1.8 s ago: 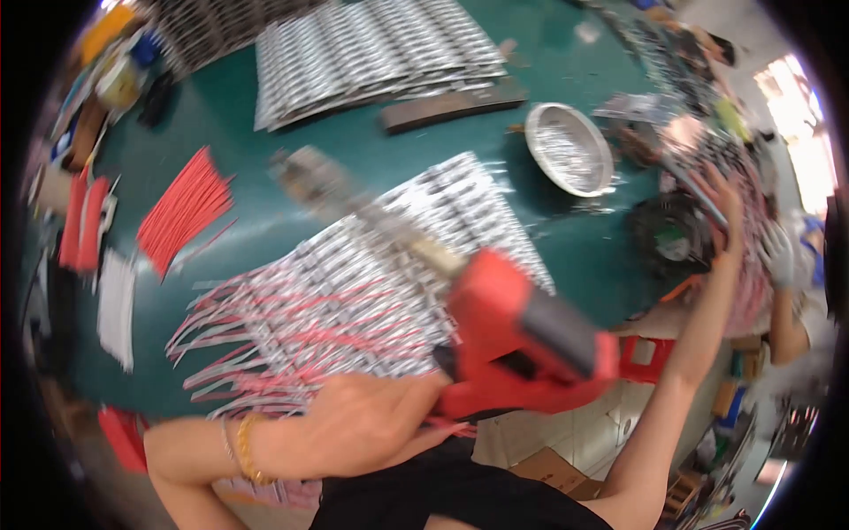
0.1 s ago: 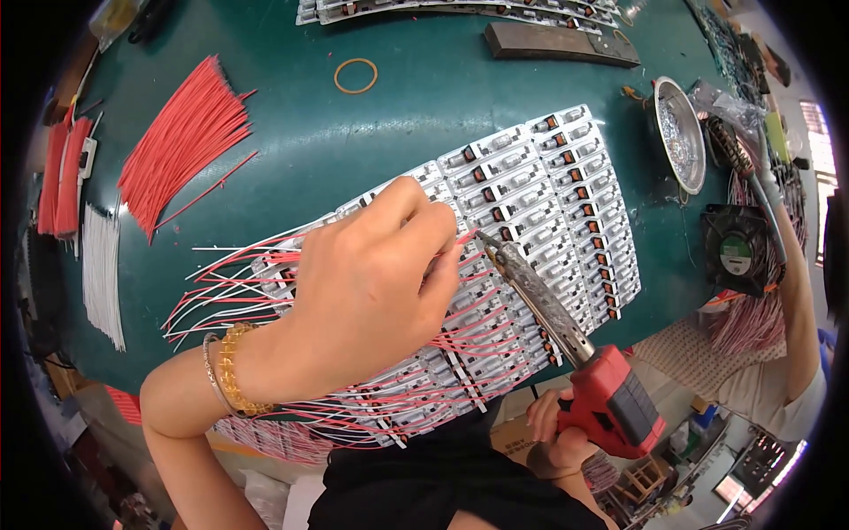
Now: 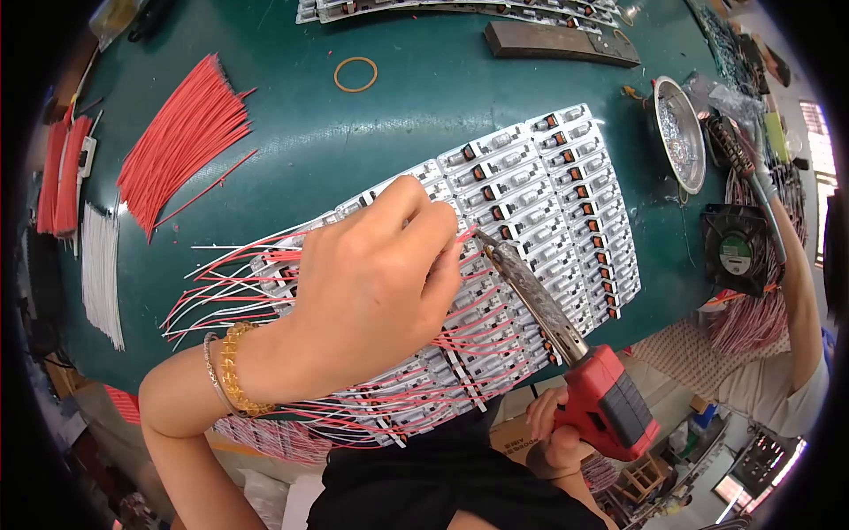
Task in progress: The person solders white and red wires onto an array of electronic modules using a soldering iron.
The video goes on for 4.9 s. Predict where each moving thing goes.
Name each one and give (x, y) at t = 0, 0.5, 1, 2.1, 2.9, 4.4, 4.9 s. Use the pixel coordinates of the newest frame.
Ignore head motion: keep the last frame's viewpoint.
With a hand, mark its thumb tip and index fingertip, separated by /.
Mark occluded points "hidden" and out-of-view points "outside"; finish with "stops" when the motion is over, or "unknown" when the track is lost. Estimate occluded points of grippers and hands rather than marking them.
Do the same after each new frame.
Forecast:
red soldering gun: (593, 375) (585, 376) (632, 385) (585, 373) (762, 319) (616, 365) (612, 335)
few red wires: (448, 246) (452, 240) (446, 239) (445, 242) (447, 236) (437, 222) (415, 204)
left hand: (443, 249)/(430, 248) (438, 246)/(428, 251) (439, 246)/(426, 252) (437, 242)/(423, 244) (443, 236)/(428, 239) (439, 224)/(431, 223) (425, 202)/(413, 205)
right hand: (538, 416)/(541, 400) (529, 412)/(528, 404) (584, 435)/(576, 396) (537, 411)/(535, 396) (726, 349)/(739, 314) (559, 433)/(576, 359) (567, 422)/(577, 346)

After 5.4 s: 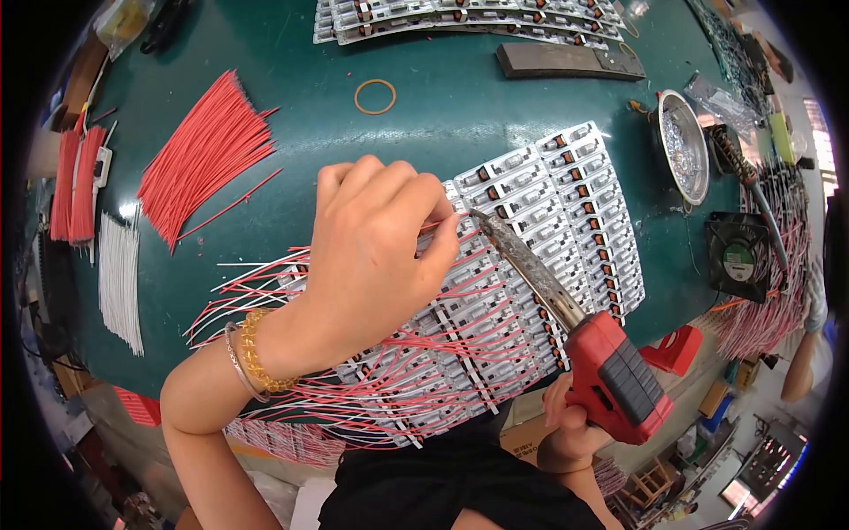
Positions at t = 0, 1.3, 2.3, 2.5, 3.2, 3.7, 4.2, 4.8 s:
red soldering gun: (596, 343) (627, 336) (610, 334) (606, 330) (614, 327) (644, 304) (646, 307) (631, 329)
single red wire: (232, 205) hidden (362, 201) (359, 200) (354, 195) (328, 214) stops
small bunch of white wires: hidden hidden hidden hidden hidden hidden (128, 276) (315, 215)
left hand: (440, 220)/(433, 224) (362, 169)/(375, 152) (435, 206)/(430, 199) (434, 205)/(430, 197) (436, 201)/(428, 197) (140, 275)/(127, 254) (124, 266)/(128, 266) (344, 217)/(325, 224)
right hand: (551, 403)/(568, 366) (589, 410)/(591, 333) (573, 414)/(575, 348) (557, 416)/(579, 355) (566, 411)/(577, 339) (620, 378)/(612, 310) (620, 373)/(613, 310) (599, 424)/(594, 328)

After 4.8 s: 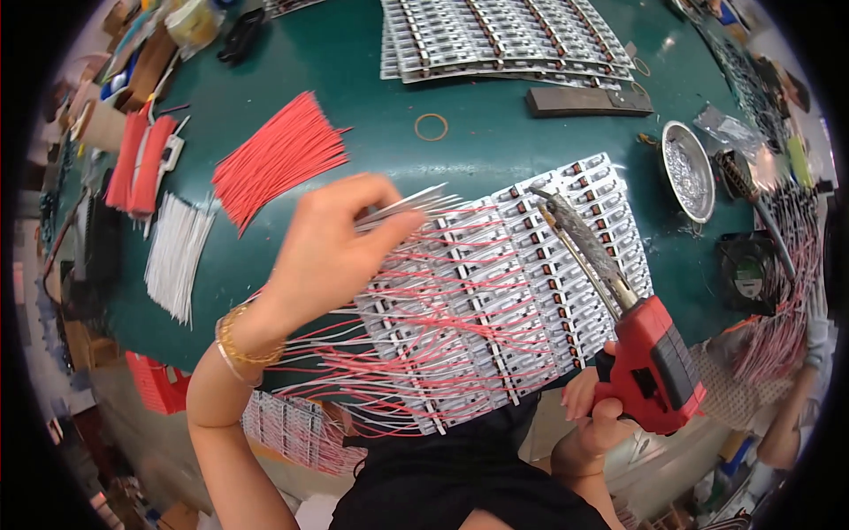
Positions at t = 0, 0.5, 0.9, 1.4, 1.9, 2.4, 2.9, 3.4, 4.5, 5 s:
red soldering gun: (642, 327) (622, 316) (619, 324) (634, 337) (635, 355) (617, 347) (633, 358) (619, 363) (622, 357) (650, 379)
small bunch of white wires: (382, 215) (429, 208) (430, 210) (425, 209) (452, 214) (466, 217) (459, 217) (475, 231) (482, 231) (436, 220)
left hand: (406, 218)/(389, 224) (459, 211)/(439, 214) (457, 212)/(437, 211) (456, 209)/(436, 207) (473, 216)/(456, 209) (477, 219)/(464, 211) (480, 218)/(466, 209) (480, 235)/(474, 227) (478, 237)/(474, 225) (469, 228)/(470, 215)
right hand: (613, 410)/(611, 333) (595, 397)/(593, 341) (577, 402)/(596, 345) (603, 409)/(600, 344) (610, 423)/(598, 359) (568, 416)/(587, 376) (600, 423)/(598, 365) (569, 431)/(590, 383) (576, 425)/(593, 363) (618, 438)/(608, 374)

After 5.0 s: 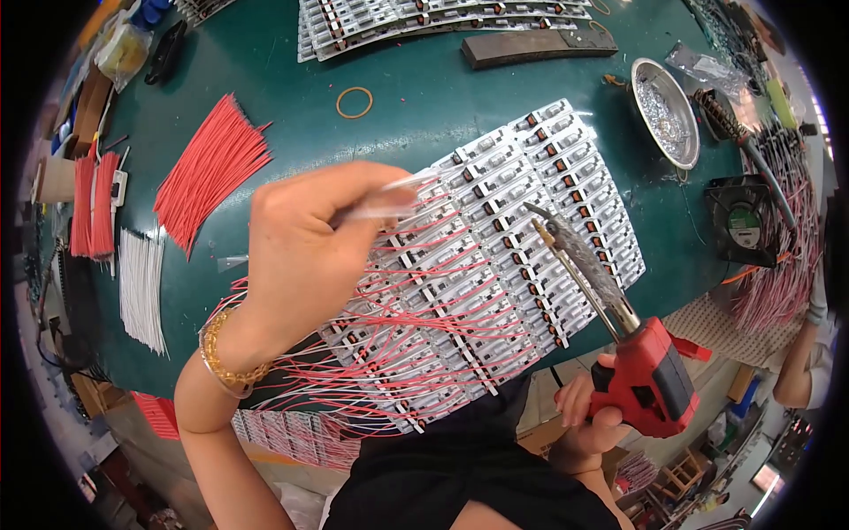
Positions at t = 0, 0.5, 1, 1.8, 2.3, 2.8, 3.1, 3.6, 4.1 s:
red soldering gun: (642, 348) (607, 347) (615, 361) (606, 365) (616, 368) (623, 383) (605, 375) (627, 386) (653, 393)
small bunch of white wires: (361, 209) (400, 230) (402, 230) (439, 246) (445, 245) (434, 257) (446, 261) (451, 257) (442, 254)
left hand: (401, 211)/(400, 196) (426, 235)/(411, 226) (427, 236)/(411, 225) (440, 248)/(434, 243) (445, 251)/(434, 239) (450, 261)/(443, 255) (444, 262)/(441, 256) (453, 263)/(447, 251) (452, 259)/(452, 234)
right hand: (610, 420)/(595, 343) (552, 407)/(559, 377) (549, 415)/(558, 388) (558, 403)/(557, 395) (559, 436)/(579, 368) (598, 448)/(589, 370) (549, 417)/(554, 407) (577, 437)/(585, 387) (616, 458)/(617, 377)

